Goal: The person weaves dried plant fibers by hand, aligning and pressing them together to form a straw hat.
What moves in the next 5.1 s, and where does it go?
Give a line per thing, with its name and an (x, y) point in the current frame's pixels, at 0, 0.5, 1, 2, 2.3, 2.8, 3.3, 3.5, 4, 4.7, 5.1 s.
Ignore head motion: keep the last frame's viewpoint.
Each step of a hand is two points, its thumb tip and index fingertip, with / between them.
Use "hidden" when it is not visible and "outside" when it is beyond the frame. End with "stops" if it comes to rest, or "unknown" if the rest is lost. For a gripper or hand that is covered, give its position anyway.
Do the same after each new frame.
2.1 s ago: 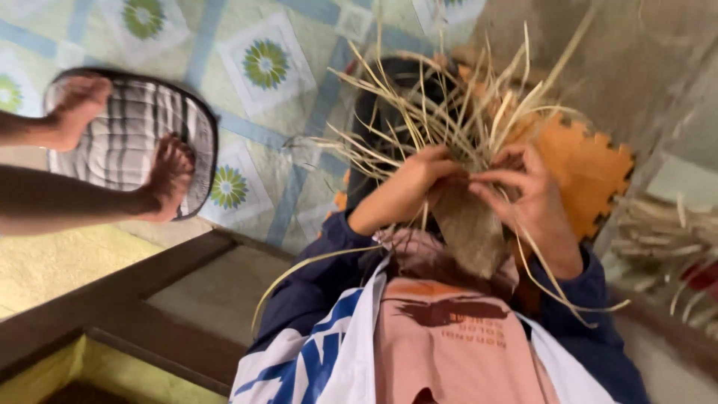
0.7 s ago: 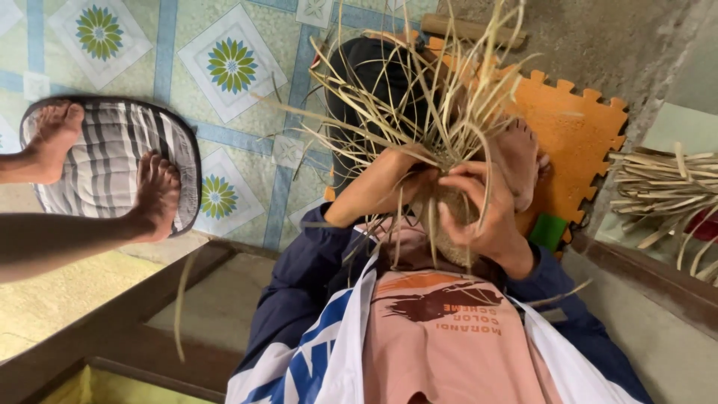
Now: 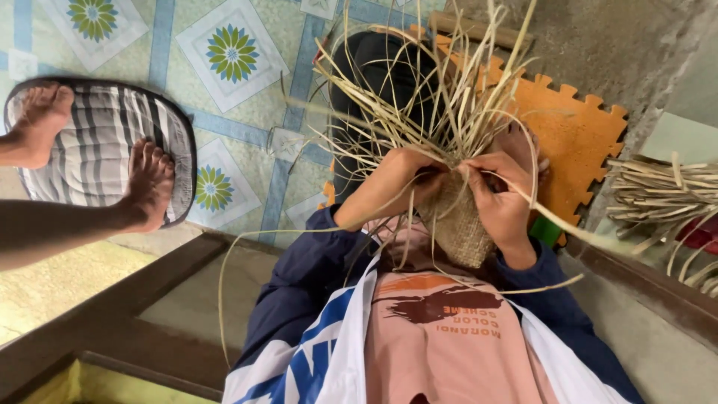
partly woven straw hat with loose fibers: (454, 204) (450, 203) (452, 207) (443, 216) (446, 206) (452, 211) (454, 208) stops
left hand: (446, 179)/(446, 175) (441, 174)/(442, 170) (445, 180)/(444, 177) (439, 195)/(444, 186) (436, 200)/(438, 190) (445, 193)/(449, 177) (439, 194)/(437, 184) (440, 186)/(437, 179) (438, 192)/(436, 184) (434, 189)/(432, 185) (429, 182)/(421, 172)
right hand: (462, 163)/(466, 166) (452, 182)/(457, 180) (455, 179)/(460, 176) (455, 193)/(455, 176) (458, 175)/(463, 169) (459, 191)/(453, 188) (674, 199)/(616, 156) (693, 273)/(649, 249) (448, 183)/(453, 168) (444, 198)/(439, 201) (444, 271)/(434, 210)

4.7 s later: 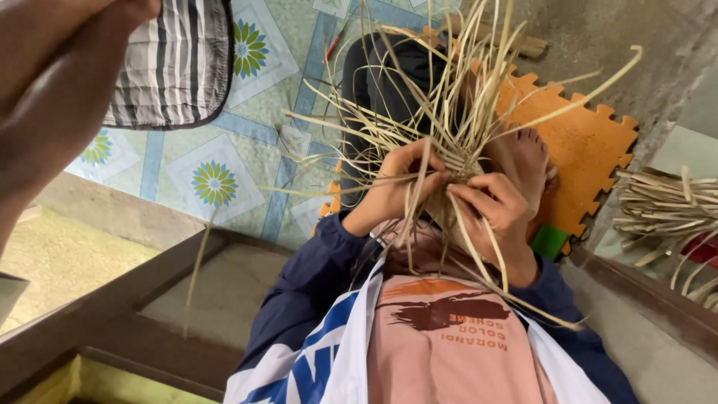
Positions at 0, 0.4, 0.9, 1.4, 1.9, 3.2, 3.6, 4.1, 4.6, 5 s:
left hand: (445, 177)/(443, 172) (440, 169)/(433, 157) (442, 165)/(431, 155) (441, 165)/(431, 149) (454, 188)/(444, 168) (466, 191)/(470, 182) (458, 177)/(461, 179) (454, 176)/(461, 166) (451, 178)/(450, 172) (452, 173)/(445, 169)
right hand: (456, 185)/(449, 188) (451, 259)/(444, 197) (457, 185)/(459, 160) (466, 147)/(468, 145) (470, 187)/(474, 186) (482, 183)/(475, 175) (471, 181)/(479, 180) (473, 173)/(476, 160) (473, 167)/(470, 161) (456, 204)/(449, 193)

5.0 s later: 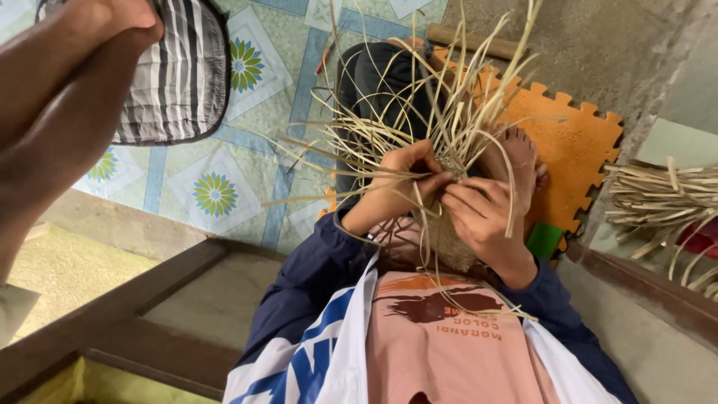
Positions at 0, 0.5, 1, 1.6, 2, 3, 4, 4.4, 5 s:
left hand: (445, 175)/(439, 172) (448, 187)/(440, 180) (445, 184)/(431, 179) (449, 183)/(433, 177) (450, 189)/(442, 186) (445, 181)/(449, 171) (450, 173)/(449, 167) (448, 168)/(441, 171) (442, 167)/(427, 153)
right hand: (450, 205)/(443, 195) (467, 165)/(466, 169) (460, 185)/(469, 177) (455, 191)/(449, 191) (472, 179)/(459, 180) (454, 189)/(455, 175) (458, 165)/(462, 165) (452, 189)/(445, 189) (474, 286)/(460, 290)

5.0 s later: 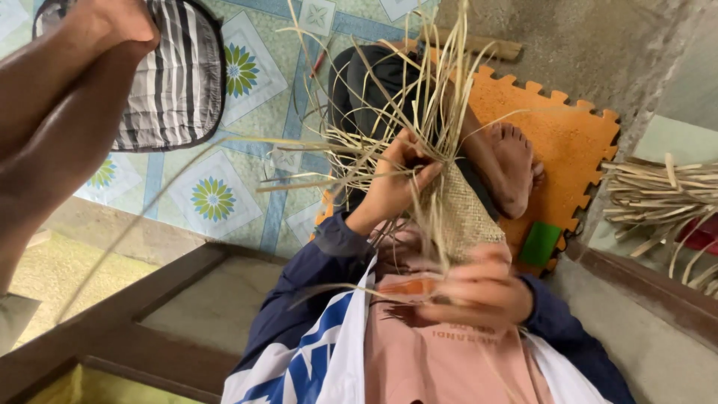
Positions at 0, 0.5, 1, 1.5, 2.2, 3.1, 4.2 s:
partly woven straw hat with loose fibers: (455, 202) (447, 213) (451, 203) (437, 195) (436, 198) (447, 194) (453, 195)
left hand: (438, 167)/(423, 153) (446, 181)/(435, 161) (444, 171)/(431, 151) (451, 171)/(440, 146) (435, 165)/(442, 163) (436, 161)/(435, 155) (478, 158)/(471, 126)
right hand: (471, 286)/(457, 290) (451, 183)/(453, 180) (456, 171)/(467, 163) (444, 182)/(446, 190) (450, 169)/(446, 154) (449, 155)/(454, 148) (467, 168)/(478, 156)

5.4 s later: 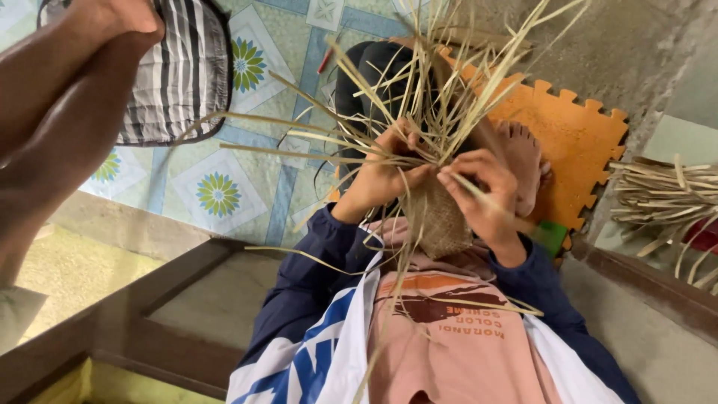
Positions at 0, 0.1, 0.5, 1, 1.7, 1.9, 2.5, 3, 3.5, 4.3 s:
partly woven straw hat with loose fibers: (435, 198) (434, 197) (437, 195) (441, 196) (442, 193) (440, 192) (442, 194) (439, 195) (449, 201) (449, 202)
left hand: (436, 168)/(417, 148) (437, 167)/(416, 149) (443, 169)/(428, 152) (437, 175)/(447, 168) (441, 174)/(438, 158) (438, 169)/(436, 157) (437, 170)/(433, 162) (437, 174)/(429, 166) (444, 176)/(434, 168) (447, 174)/(429, 163)
right hand: (440, 171)/(444, 169) (436, 177)/(435, 178) (446, 177)/(445, 167) (451, 172)/(450, 170) (454, 153)/(432, 149) (448, 151)/(439, 151) (449, 155)/(449, 152) (435, 190)/(425, 187) (457, 157)/(452, 158) (453, 171)/(454, 165)

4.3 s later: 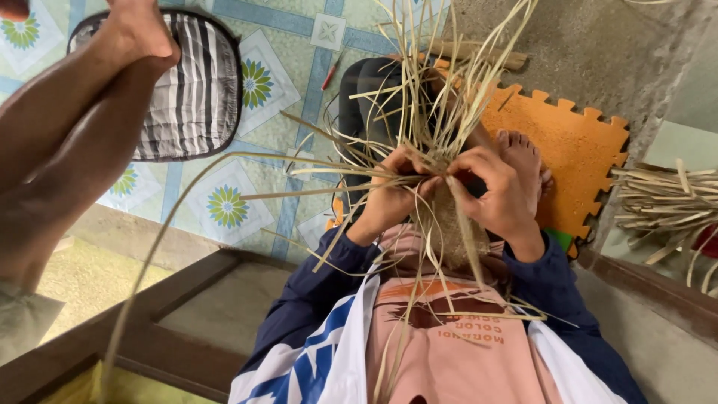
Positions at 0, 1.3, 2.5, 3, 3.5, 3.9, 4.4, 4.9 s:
partly woven straw hat with loose fibers: (447, 206) (445, 196) (463, 191) (467, 186) (467, 186) (464, 185) (458, 177) (462, 172)
left hand: (443, 179)/(425, 169) (444, 174)/(424, 162) (457, 159)/(460, 146) (458, 156)/(461, 151) (461, 153)/(467, 144) (460, 149)/(462, 138) (466, 151)/(462, 141) (470, 150)/(465, 141)
right hand: (449, 175)/(450, 170) (422, 217)/(422, 211) (470, 165)/(471, 147) (474, 153)/(486, 145) (463, 166)/(476, 136) (460, 166)/(470, 135) (458, 178)/(450, 164) (447, 207)/(432, 205)

